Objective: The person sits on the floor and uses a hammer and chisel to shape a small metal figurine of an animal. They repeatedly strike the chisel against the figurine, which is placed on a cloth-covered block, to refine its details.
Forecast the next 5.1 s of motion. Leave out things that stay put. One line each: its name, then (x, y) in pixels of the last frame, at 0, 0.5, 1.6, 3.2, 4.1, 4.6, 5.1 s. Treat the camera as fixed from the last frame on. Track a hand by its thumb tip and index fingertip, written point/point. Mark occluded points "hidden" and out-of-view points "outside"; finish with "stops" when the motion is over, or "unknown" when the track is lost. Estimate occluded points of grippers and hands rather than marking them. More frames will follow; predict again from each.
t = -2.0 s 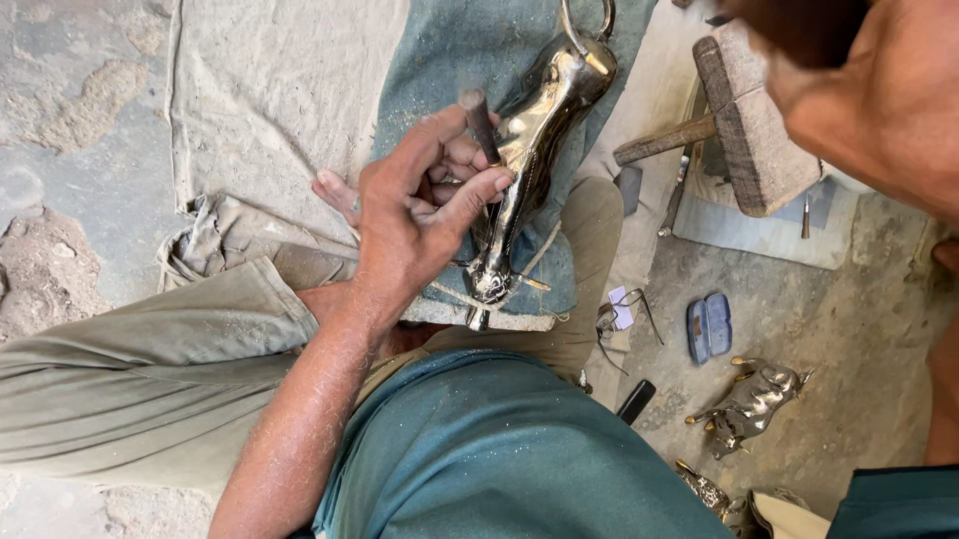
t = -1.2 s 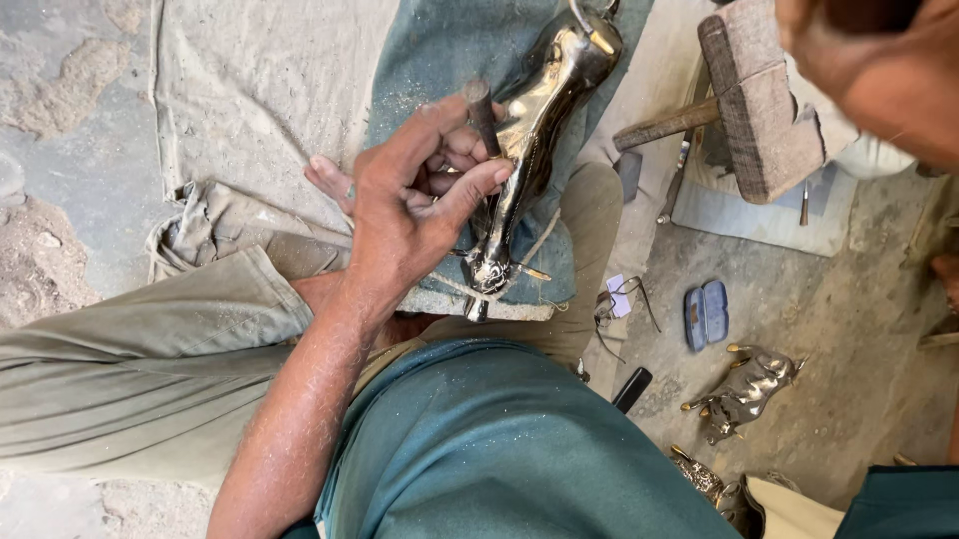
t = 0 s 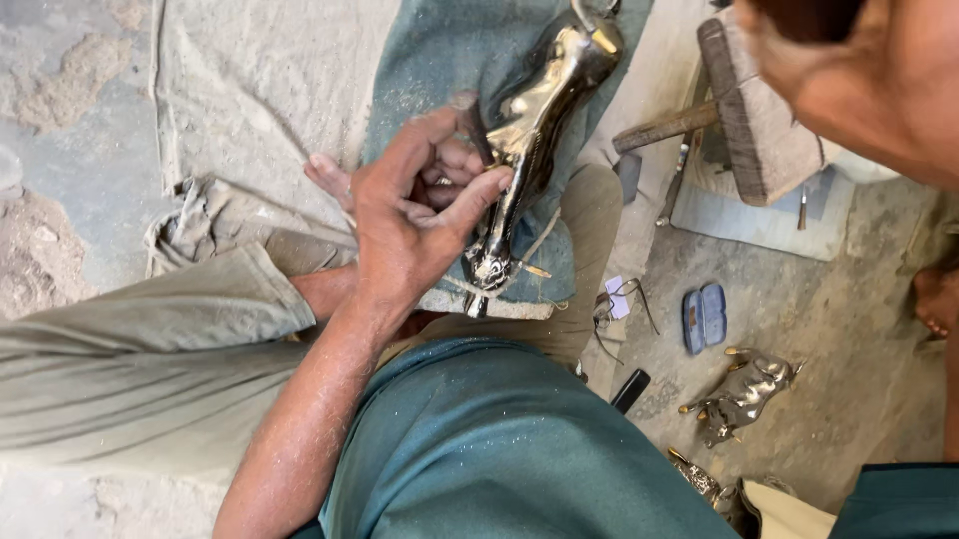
small steel chisel: (478, 135) (476, 134) (476, 163) (483, 164) (482, 170) (487, 167) (480, 160)
flat wooden mallet stick: (809, 18) (819, 28) (625, 70) (786, 22) (705, 56) (762, 32) hidden
left hand: (499, 176)/(470, 113) (498, 181)/(468, 121) (497, 193)/(465, 129) (500, 201)/(471, 142) (499, 207)/(472, 150) (497, 206)/(471, 148) (496, 201)/(471, 134)
right hand: (774, 81)/(768, 37) (777, 84)/(758, 38) (789, 105)/(754, 45) (706, 81)/(687, 32) (726, 120)/(698, 67) (721, 103)/(667, 29) (758, 64)/(748, 8)

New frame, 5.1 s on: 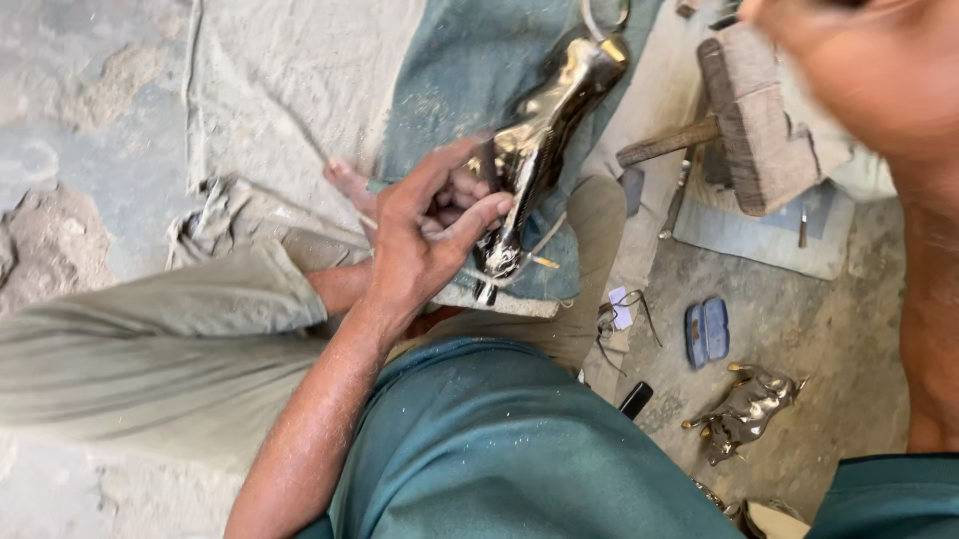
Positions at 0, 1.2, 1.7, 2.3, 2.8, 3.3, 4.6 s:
small steel chisel: (490, 165) (514, 78) (533, 88) (519, 81) (523, 85) (539, 102) (546, 115)
flat wooden mallet stick: hidden (752, 108) (685, 31) (766, 117) (756, 101) (633, 100) (722, 139)
left hand: (504, 204)/(483, 140) (515, 124)/(505, 71) (519, 125)/(535, 65) (513, 123)/(526, 61) (516, 125)/(529, 70) (520, 131)/(541, 80) (521, 147)/(539, 101)
right hand: (753, 76)/(743, 26) (677, 173)/(721, 100) (719, 98)/(720, 67) (692, 132)/(717, 123) (677, 134)/(712, 102) (662, 168)/(681, 93) (686, 176)/(706, 146)

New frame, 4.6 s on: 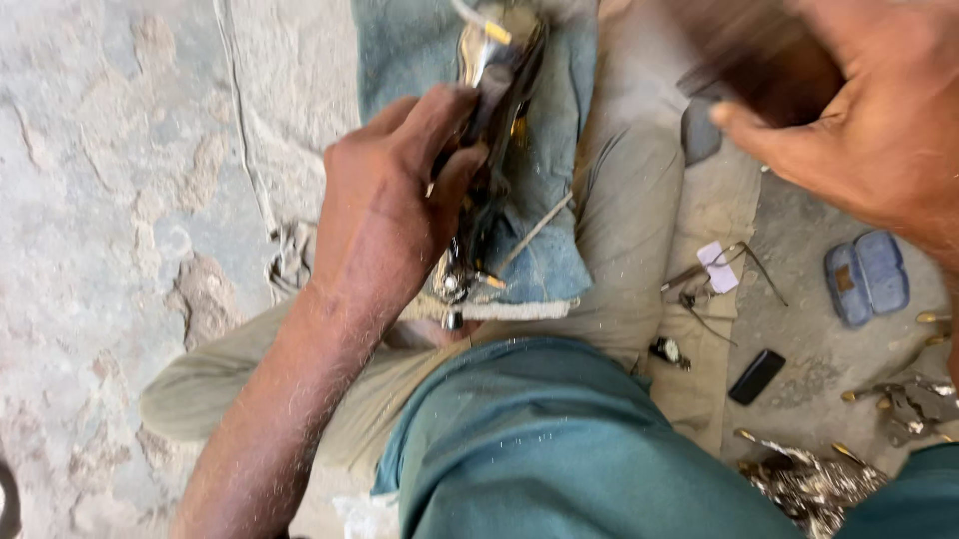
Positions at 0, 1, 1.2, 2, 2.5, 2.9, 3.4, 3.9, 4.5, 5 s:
small steel chisel: (487, 108) (487, 126) (488, 118) (499, 127) (507, 138) (291, 202) (427, 111) (523, 88) (542, 94) (549, 84)
flat wooden mallet stick: (749, 52) (806, 73) (769, 73) (669, 90) (926, 127) (690, 224) (683, 223) (862, 42) (743, 34) outside
left hand: (474, 150)/(470, 99) (477, 163)/(472, 114) (478, 161)/(475, 111) (485, 169)/(481, 115) (493, 172)/(483, 141) (333, 212)/(312, 200) (444, 150)/(432, 133) (505, 142)/(524, 55) (517, 146)/(545, 65) (529, 141)/(552, 55)
right hand: (707, 116)/(729, 68) (727, 130)/(751, 65) (727, 126)/(765, 117) (712, 142)/(758, 107) (782, 102)/(822, 76) (640, 262)/(659, 245) (638, 259)/(657, 237) (705, 176)/(738, 139) (765, 145)/(767, 98) (815, 107)/(813, 66)

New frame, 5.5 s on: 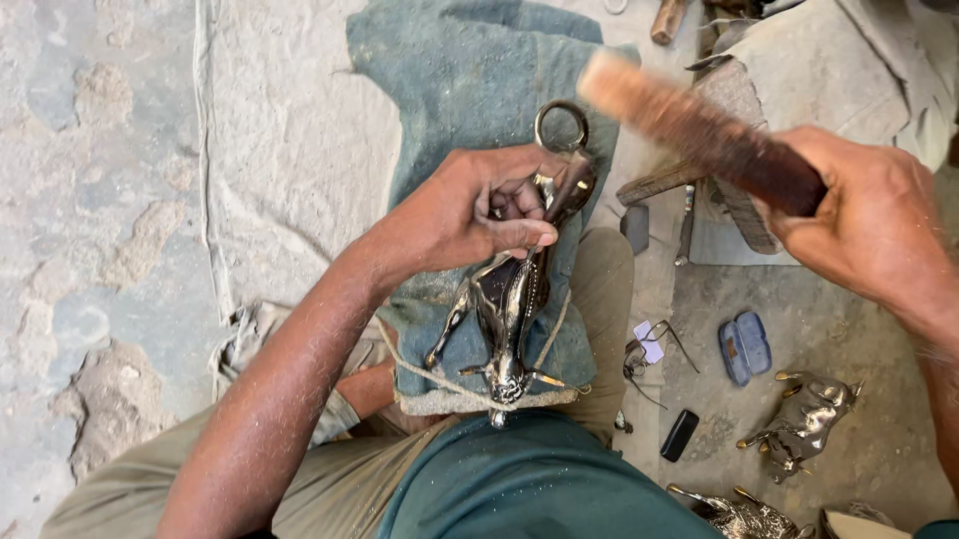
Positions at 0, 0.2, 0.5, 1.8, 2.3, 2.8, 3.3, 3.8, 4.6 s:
small steel chisel: (565, 192) (563, 195) (570, 187) (534, 176) (487, 290) (511, 293) (525, 300) (537, 309) (512, 290)
flat wooden mallet stick: (704, 135) (710, 137) (818, 68) (673, 95) (729, 183) (721, 187) (664, 227) (694, 252) (769, 192)
left hand: (553, 238)/(575, 176) (555, 241)/(574, 184) (560, 236)/(578, 176) (535, 225)/(537, 173) (501, 326)/(491, 279) (513, 321)/(503, 275) (522, 330)/(516, 286) (530, 337)/(536, 292) (520, 322)/(504, 276)
right hand: (757, 207)/(750, 170) (770, 195)/(757, 157) (798, 177)/(787, 163) (763, 181)/(761, 143) (689, 279)/(706, 249) (729, 265)/(758, 237) (737, 274)/(732, 231) (763, 297)/(762, 260) (753, 260)/(748, 220)

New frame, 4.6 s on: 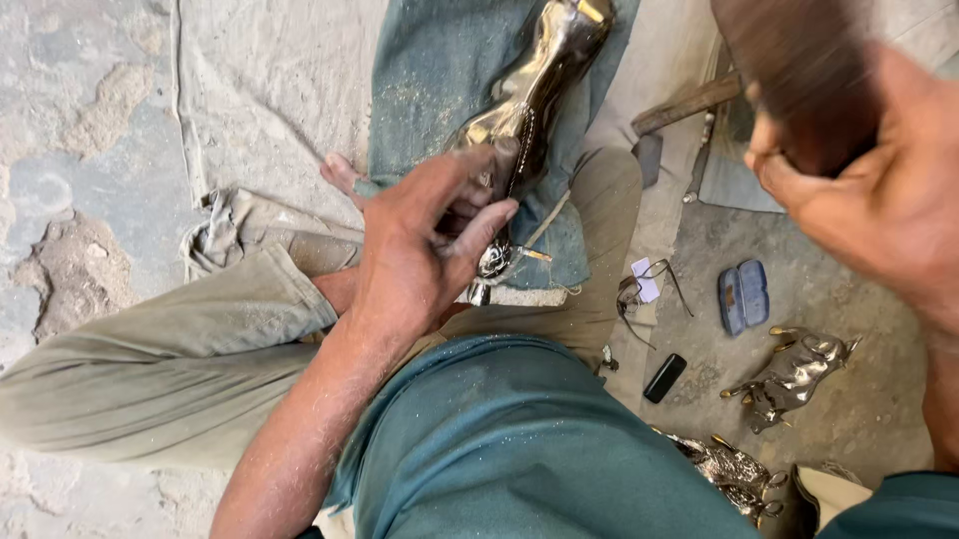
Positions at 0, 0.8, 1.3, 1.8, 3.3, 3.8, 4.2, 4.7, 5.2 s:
small steel chisel: (503, 172) (532, 163) (506, 158) (512, 157) (515, 171) (499, 162) (347, 126) (506, 28) (510, 49)
flat wooden mallet stick: (802, 75) (848, 100) (728, 63) (844, 93) (850, 110) (813, 84) (669, 163) (862, 110) (806, 17)
left hand: (510, 212)/(496, 153) (515, 206)/(521, 147) (506, 206)/(494, 129) (510, 208)/(509, 132) (513, 208)/(507, 149) (503, 201)/(489, 156) (383, 149)/(359, 110) (508, 94)/(513, 16) (509, 102)/(501, 35)
right hand: (772, 159)/(773, 109) (739, 157)/(732, 98) (745, 114)/(731, 76) (759, 108)/(772, 86) (750, 149)/(790, 112) (747, 138)/(755, 111) (631, 237)/(645, 215) (764, 207)/(835, 121) (721, 99)/(749, 62)

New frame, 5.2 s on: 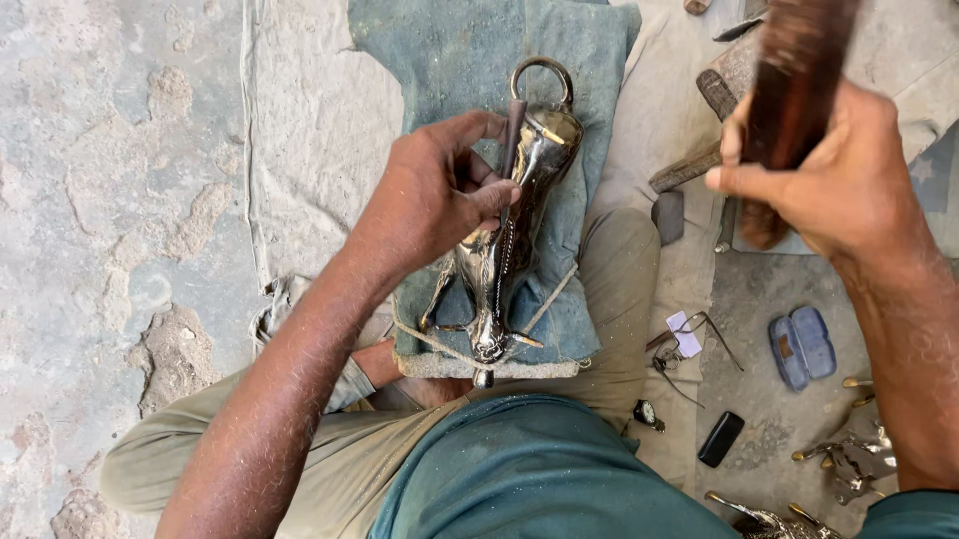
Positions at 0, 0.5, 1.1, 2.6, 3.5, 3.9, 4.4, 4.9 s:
small steel chisel: (511, 145) (527, 149) (553, 158) (534, 155) (529, 167) (533, 181) (522, 188) (542, 205)
flat wooden mallet stick: (794, 90) (799, 50) (709, 129) (763, 113) (908, 126) (775, 123) (715, 114) (851, 166)
left hand: (513, 191)/(503, 133) (526, 198)/(517, 135) (534, 202)/(546, 145) (530, 203)/(535, 130) (529, 208)/(526, 142) (531, 217)/(535, 152) (522, 218)/(512, 159) (529, 235)/(528, 185)
right hand: (722, 168)/(743, 134) (748, 122)/(732, 85) (779, 186)/(784, 156) (792, 181)/(793, 148) (830, 138)/(841, 120) (815, 177)/(809, 124) (833, 162)/(821, 127) (828, 210)/(839, 170)

